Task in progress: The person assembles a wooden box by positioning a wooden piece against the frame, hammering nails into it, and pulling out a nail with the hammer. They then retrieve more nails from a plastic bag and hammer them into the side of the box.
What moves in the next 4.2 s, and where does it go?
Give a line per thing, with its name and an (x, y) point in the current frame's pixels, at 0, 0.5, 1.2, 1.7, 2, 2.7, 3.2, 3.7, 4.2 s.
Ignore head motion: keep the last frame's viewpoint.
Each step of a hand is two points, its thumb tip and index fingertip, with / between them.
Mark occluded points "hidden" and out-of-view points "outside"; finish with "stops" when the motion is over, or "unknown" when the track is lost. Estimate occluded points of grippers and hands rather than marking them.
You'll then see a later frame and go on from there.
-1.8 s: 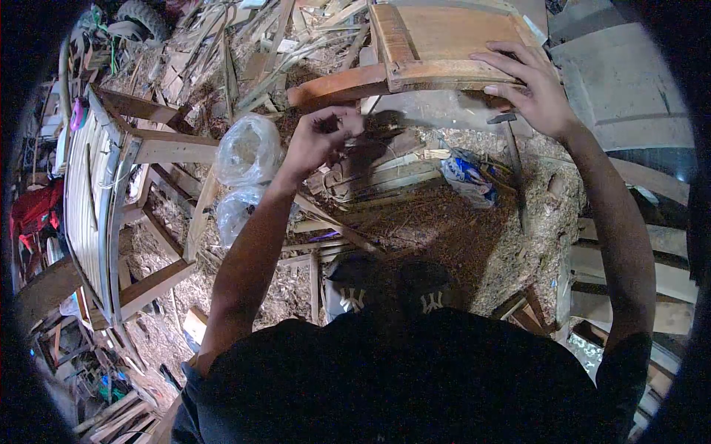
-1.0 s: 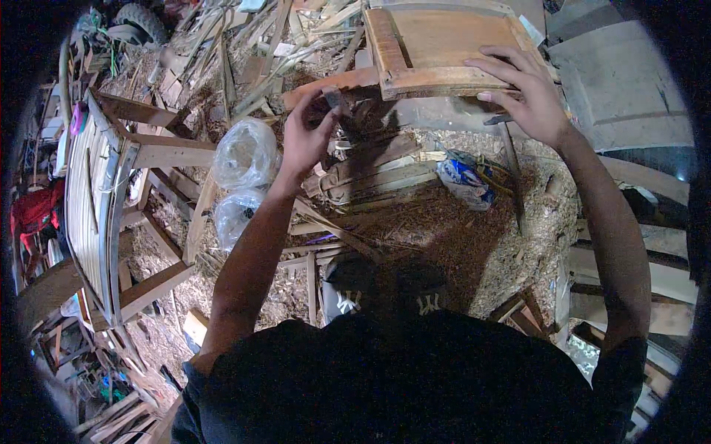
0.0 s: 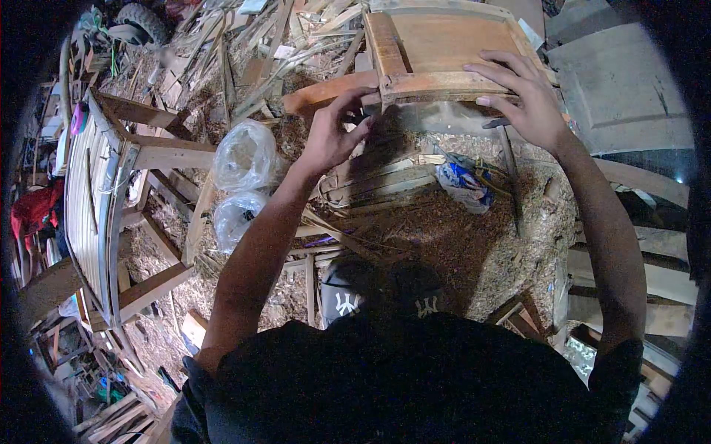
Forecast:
wooden box frame with panel: (450, 50) (452, 55) (466, 45) (457, 48) (456, 50) stops
small dark wooden piece: (369, 101) (373, 113) (384, 95) (379, 100) (378, 103) (375, 106) (371, 106) (371, 107) (351, 110)
left hand: (373, 117)/(369, 95) (395, 130)/(385, 105) (399, 104)/(386, 79) (395, 107)/(384, 87) (393, 111)/(381, 84) (391, 112)/(381, 89) (391, 112)/(381, 89) (391, 114)/(380, 87) (352, 100)/(355, 105)
right hand: (488, 94)/(473, 64) (484, 105)/(471, 74) (484, 98)/(483, 68) (480, 101)/(475, 71) (480, 103)/(472, 73) (479, 108)/(470, 77) stops

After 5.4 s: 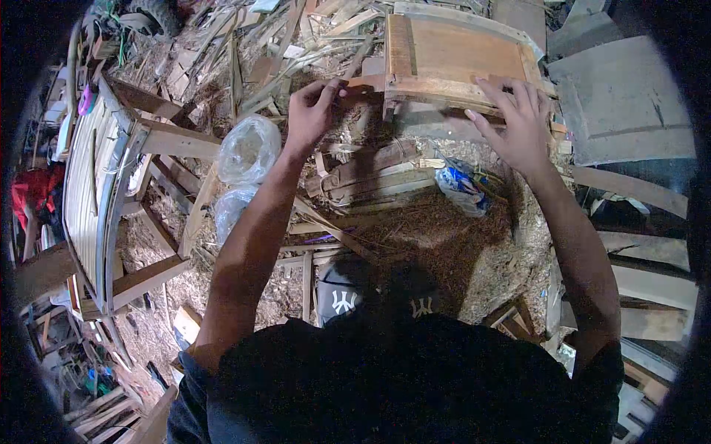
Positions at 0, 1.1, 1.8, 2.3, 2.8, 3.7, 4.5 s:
metal nail: hidden hidden hidden hidden (237, 214) (369, 134) (399, 75)
left hand: (337, 78)/(343, 84) (231, 228)/(232, 215) (252, 247)/(252, 233) (254, 249)/(253, 236) (233, 233)/(230, 226) (290, 132)/(288, 126) (395, 107)/(392, 83)
right hand: (479, 111)/(481, 76) (266, 218)/(246, 217) (257, 204)/(255, 203) (256, 210)/(255, 206) (235, 205)/(228, 199) (386, 137)/(390, 119) (406, 67)/(411, 54)

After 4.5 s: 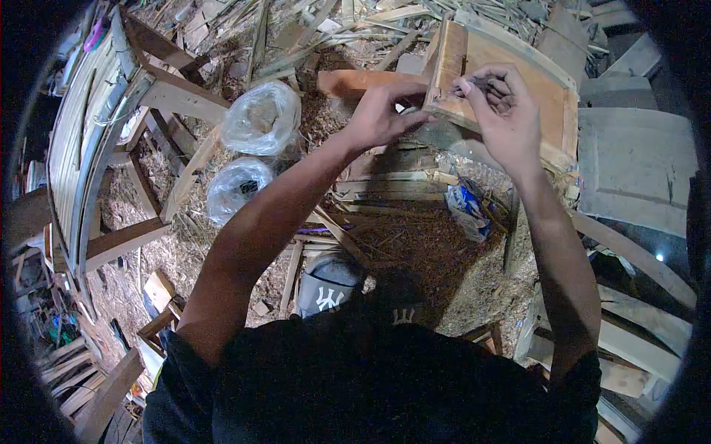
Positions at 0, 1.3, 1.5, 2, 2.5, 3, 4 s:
metal nail: (453, 89) (448, 90) (444, 91) (433, 95) stops
left hand: (434, 117)/(437, 91) (421, 123)/(429, 95) (420, 122)/(427, 95) (418, 123)/(425, 95) (414, 119)/(416, 93) (413, 120)/(417, 94) (417, 124)/(426, 98)
right hand: (464, 83)/(473, 71) (460, 82)/(467, 73) (455, 85)/(463, 71) (446, 94)/(452, 85) stops

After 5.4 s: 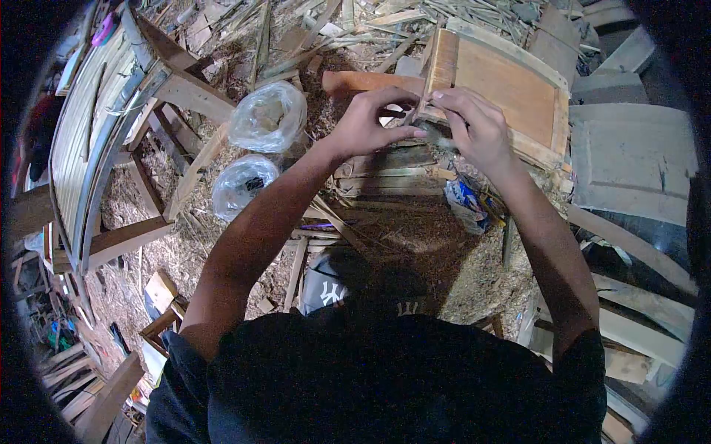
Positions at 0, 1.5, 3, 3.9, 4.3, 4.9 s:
wooden box frame with panel: (498, 89) (504, 87) (511, 104) stops
hammer with wooden handle: (508, 233) (508, 233) (559, 212) (552, 163) stops
left hand: (419, 131)/(418, 99) (430, 105)/(432, 93) (431, 102)/(429, 95) (434, 100)/(434, 94) stops
right hand: (444, 104)/(438, 95) (458, 109)/(446, 91) (545, 227)/(544, 231) (525, 158)/(528, 155) (531, 159)/(533, 156) (529, 158)/(532, 159)

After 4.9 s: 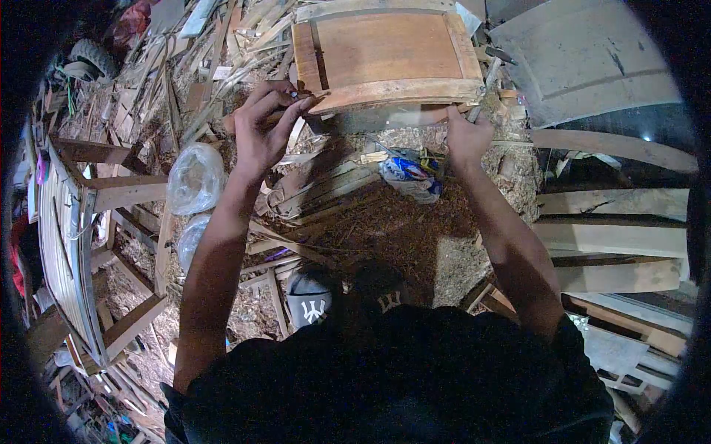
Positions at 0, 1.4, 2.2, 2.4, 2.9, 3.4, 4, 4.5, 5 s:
wooden box frame with panel: (387, 55) (374, 54) (365, 52) stops
hammer with wooden handle: (483, 95) (487, 130) (388, 92) (349, 98) (338, 85) (351, 38) (344, 93) (348, 98) (346, 100)
left hand: (305, 100)/(298, 96) (301, 104)/(294, 102) (303, 106)/(297, 97) (303, 107)/(295, 99) (302, 107)/(298, 97) (303, 108)/(300, 96) (305, 108)/(296, 100) (313, 118)/(298, 96) (307, 112)/(296, 102)
right hand: (451, 103)/(455, 102) (470, 149)/(475, 143) (444, 141)/(422, 99) (415, 140)/(379, 101) (407, 128)/(371, 88) (418, 111)/(379, 62) (410, 130)/(372, 97) (405, 131)/(369, 99) (405, 135)/(365, 100)

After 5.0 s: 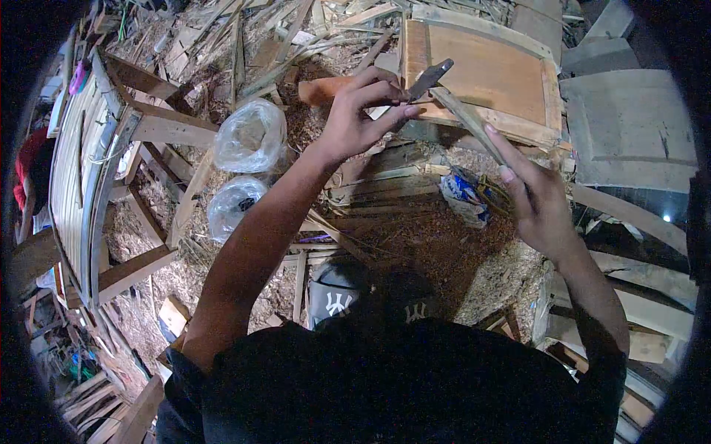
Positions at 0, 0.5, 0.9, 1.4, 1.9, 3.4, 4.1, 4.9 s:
hammer with wooden handle: (467, 115) (480, 92) (505, 83) (483, 104) (465, 113) (463, 111) (460, 120) (511, 71)
right hand: (508, 168)/(490, 124) (524, 160)/(514, 116) (529, 163)/(518, 116) (529, 165)/(523, 120) (522, 164)/(505, 119) (515, 170)/(496, 128) (514, 174)/(492, 133) (548, 157)/(539, 119)

